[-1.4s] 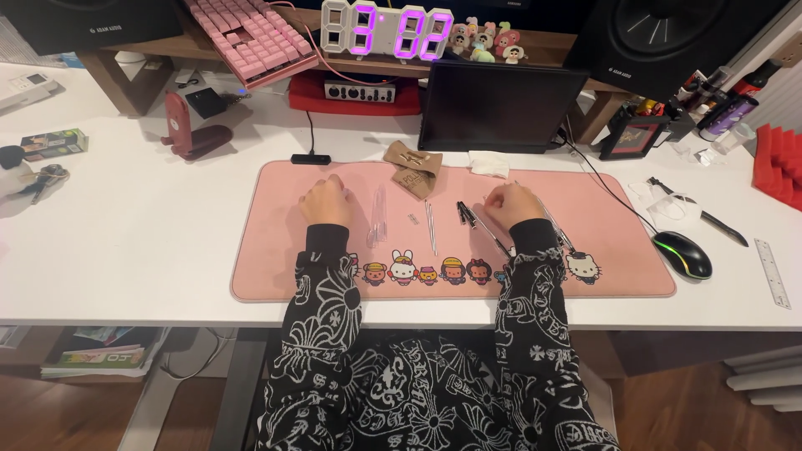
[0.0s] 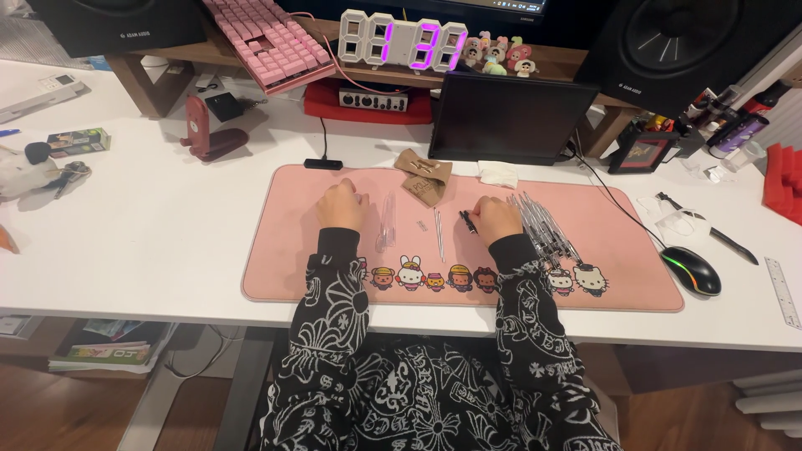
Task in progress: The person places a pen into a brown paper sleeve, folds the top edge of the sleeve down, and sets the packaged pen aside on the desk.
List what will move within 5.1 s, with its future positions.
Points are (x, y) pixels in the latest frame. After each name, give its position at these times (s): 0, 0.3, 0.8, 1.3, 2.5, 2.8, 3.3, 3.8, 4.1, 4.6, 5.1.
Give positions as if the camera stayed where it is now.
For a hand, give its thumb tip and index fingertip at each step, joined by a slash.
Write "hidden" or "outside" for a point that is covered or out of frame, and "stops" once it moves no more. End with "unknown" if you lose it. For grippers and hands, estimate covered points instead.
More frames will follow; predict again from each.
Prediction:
brown paper sleeve: (424, 168) (424, 168) (424, 168) (424, 168) (426, 145) (423, 161) stops
clear pen barrel: hidden hidden (358, 185) (409, 188) (406, 166) (421, 167) (420, 174) (418, 176) (420, 178) (412, 167) (413, 175)
black pen grip: hidden hidden (477, 199) (421, 173) (411, 153) (427, 155) (424, 166) (424, 168) (423, 169) (418, 154) (422, 172)
left hand: (363, 198)/(352, 194) (363, 196)/(352, 193) (360, 179)/(354, 178) (417, 189)/(419, 186) (407, 165)/(410, 169) (420, 167)/(424, 170) (424, 179)/(424, 178) (420, 172)/(423, 173) (423, 179)/(421, 179) (411, 167)/(415, 169) (417, 173)/(415, 176)
right hand: (472, 216)/(476, 215) (473, 217)/(479, 217) (480, 202)/(481, 198) (423, 174)/(428, 159) (439, 150)/(443, 132) (429, 166)/(432, 155) (429, 164)/(424, 166) (428, 166)/(425, 167) (427, 168)/(424, 169) (432, 166)/(431, 164) (434, 166)/(432, 164)

